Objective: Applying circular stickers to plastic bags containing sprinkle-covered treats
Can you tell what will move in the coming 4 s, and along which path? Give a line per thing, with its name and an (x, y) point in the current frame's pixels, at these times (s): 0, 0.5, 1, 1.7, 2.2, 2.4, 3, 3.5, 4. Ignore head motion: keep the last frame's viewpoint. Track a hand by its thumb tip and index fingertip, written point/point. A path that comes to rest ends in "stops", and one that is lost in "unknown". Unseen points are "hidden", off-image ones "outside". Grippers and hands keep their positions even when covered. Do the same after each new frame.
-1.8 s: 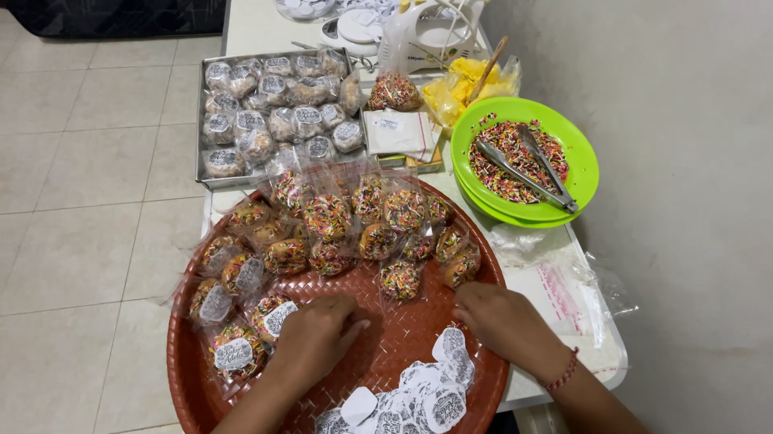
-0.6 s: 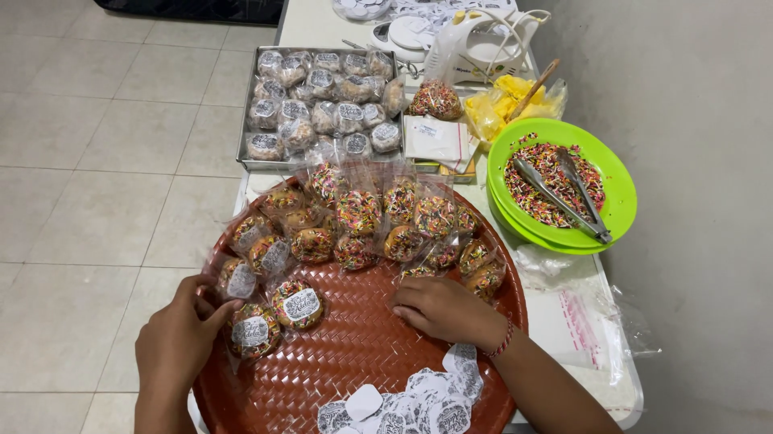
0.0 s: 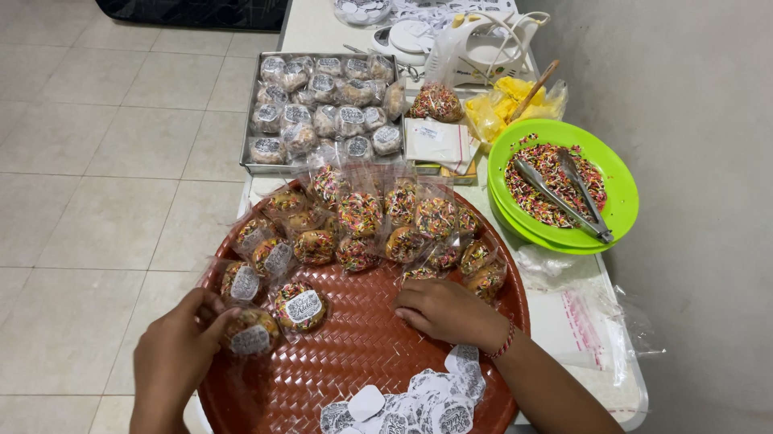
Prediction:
bagged sprinkle treat with label: (249, 333) (248, 342) (242, 308) (251, 317) (261, 327) stops
bagged sprinkle treat with label: (300, 306) (300, 306) (300, 306) (300, 306) (298, 289) (293, 280) (298, 286) stops
left hand: (234, 312)/(221, 319) (234, 315)/(208, 324) (228, 301)/(199, 309) (290, 283)/(278, 257) (257, 299)/(282, 248) (260, 299)/(288, 258) (288, 289)/(310, 249) (397, 263)/(382, 264) (391, 271)/(373, 281)
right hand: (398, 313)/(400, 310) (397, 312)/(402, 310) (398, 312)/(403, 310) (399, 312)/(402, 310) (399, 313)/(402, 310) (399, 312)/(404, 310) (399, 312)/(405, 309) (400, 306)/(409, 303) (458, 206)/(449, 191)

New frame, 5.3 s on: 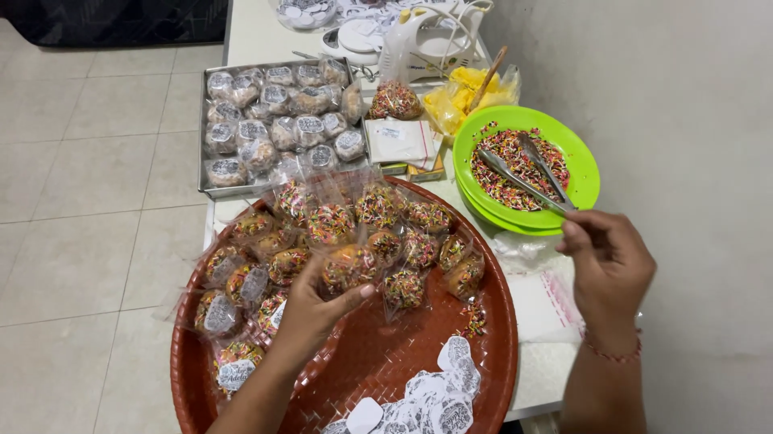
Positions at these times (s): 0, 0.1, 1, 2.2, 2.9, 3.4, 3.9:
left hand: (369, 291)/(348, 250) (367, 288)/(351, 251) (357, 282)/(331, 237) (377, 290)/(373, 261) (363, 279)/(355, 245) (361, 283)/(355, 248) (362, 294)/(357, 260)
right hand: (569, 223)/(572, 216) (586, 236)/(589, 229) (634, 247)/(628, 241) outside/(355, 425) (376, 337)/(372, 335) (382, 344)/(380, 343) (380, 346)/(375, 345)

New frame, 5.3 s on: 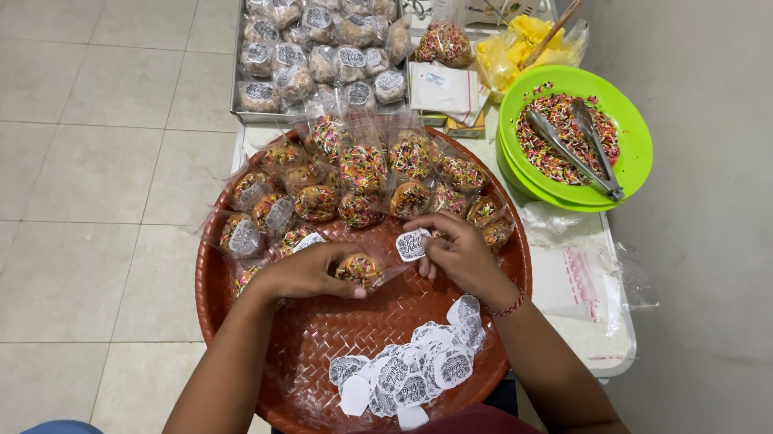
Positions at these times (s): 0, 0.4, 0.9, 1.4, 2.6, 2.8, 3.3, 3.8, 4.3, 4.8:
bagged sprinkle treat: (359, 270) (364, 275) (367, 278) (367, 279) (370, 266) (370, 264) (369, 268) (370, 258) (377, 262) (276, 224)
round white printed sticker: (413, 245) (405, 247) (393, 261) (384, 276) (379, 265) (378, 268) (376, 273) (375, 267) (384, 276) (280, 233)
left hand: (371, 295)/(378, 267) (379, 290)/(382, 274) (374, 303)/(383, 275) (378, 305)/(388, 272) (375, 298)/(387, 247) (376, 283)/(386, 252) (375, 274)/(382, 249) (378, 269)/(391, 241) (382, 275)/(387, 244) (269, 229)/(259, 210)
right hand: (427, 243)/(406, 228) (416, 243)/(413, 236) (406, 256)/(402, 252) (399, 272)/(396, 263) (424, 234)/(398, 244) (420, 235)/(394, 246) (414, 241)/(391, 249) (392, 271)/(390, 244) (397, 267)/(402, 262) (396, 256)/(399, 250)

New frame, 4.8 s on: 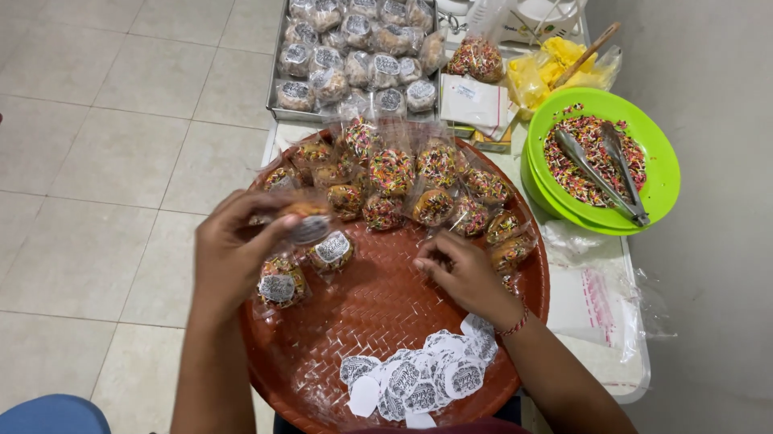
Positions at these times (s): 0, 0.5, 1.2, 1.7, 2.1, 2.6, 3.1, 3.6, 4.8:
bagged sprinkle treat with label: (279, 285) (279, 285) (279, 285) (279, 285) (279, 285) (279, 285) (267, 292) (330, 272) (295, 255)
bagged sprinkle treat with label: (330, 250) (330, 250) (335, 237) (318, 233) (312, 237) (332, 231) stops
bagged sprinkle treat: (306, 219) (283, 289) (281, 281) (282, 249) (262, 248) (231, 255) (239, 257) (266, 265) (255, 265)
round white printed sticker: (309, 229) (288, 291) (277, 290) (286, 256) (266, 256) (234, 262) (242, 265) (269, 273) (259, 268)
left hand: (299, 224)/(291, 204) (280, 279)/(255, 250) (289, 297)/(278, 285) (271, 249)/(262, 252) (241, 248)/(233, 252) (209, 252)/(195, 261) (214, 255)/(202, 263) (252, 262)/(241, 265) (243, 268)/(195, 239)
right hand: (415, 263)/(418, 257) (358, 279)/(360, 269) (336, 259)/(345, 232) (322, 249)/(326, 226) (315, 253)/(324, 229) (289, 293)/(293, 268) (278, 309)/(282, 268) (337, 287)/(341, 267) (306, 267)/(309, 236)

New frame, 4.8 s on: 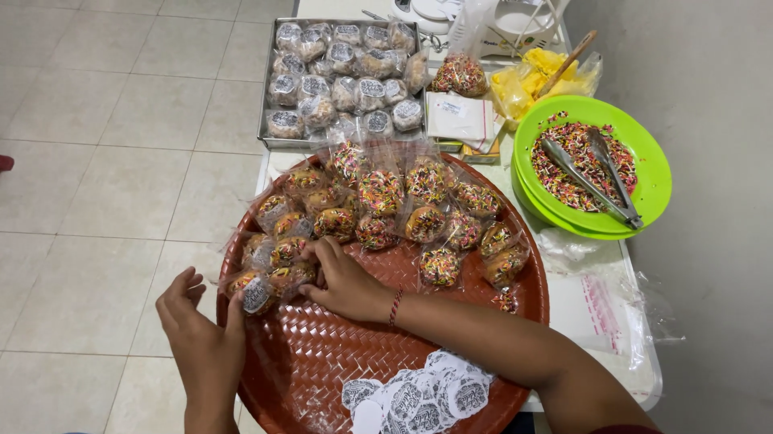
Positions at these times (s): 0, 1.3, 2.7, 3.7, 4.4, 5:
bagged sprinkle treat: (335, 224) (340, 218) (423, 252) (397, 236) (389, 237) (396, 240)
left hand: (239, 296)/(191, 270) (327, 217)/(325, 210) (435, 278)/(422, 238) (409, 254)/(403, 226) (405, 251)/(399, 220) (412, 256)/(412, 233)
right hand: (303, 290)/(305, 258) (393, 302)/(389, 290) (431, 252)/(440, 198) (451, 209)/(437, 207) (424, 411)/(404, 391) (416, 400)/(413, 389)

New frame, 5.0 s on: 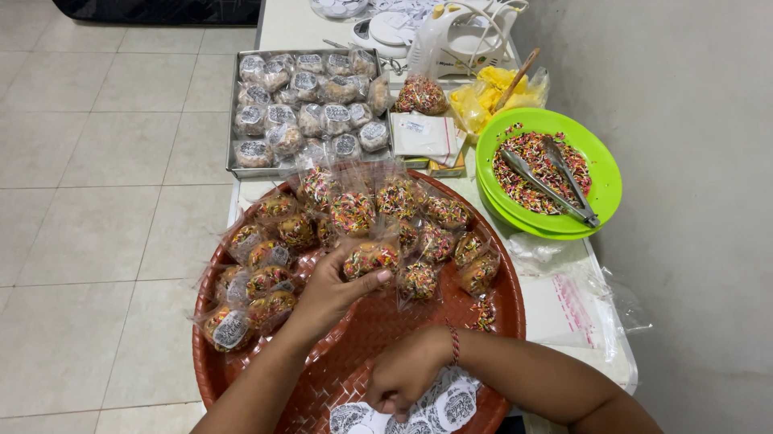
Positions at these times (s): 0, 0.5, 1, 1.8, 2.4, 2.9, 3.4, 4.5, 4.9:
bagged sprinkle treat: (370, 259) (369, 258) (356, 249) (353, 246) (360, 251) stops
round white printed sticker: hidden (395, 379) (398, 317) (410, 244) (410, 238) (406, 238) (407, 231) (403, 238) (401, 240)
left hand: (385, 274)/(385, 251) (384, 273)/(383, 247) (373, 263)/(365, 239) (356, 256)/(347, 230) (362, 257)/(355, 231) (364, 256)/(356, 229) (364, 259)/(357, 230) (367, 262)/(360, 233) (377, 268)/(355, 225)
right hand: (404, 419)/(401, 407) (411, 373)/(400, 370) (387, 314)/(388, 303) (411, 229)/(408, 224) (407, 226)/(401, 220) (400, 225)/(390, 221) (403, 225)/(397, 209) (401, 228)/(392, 213) (397, 230)/(391, 215)

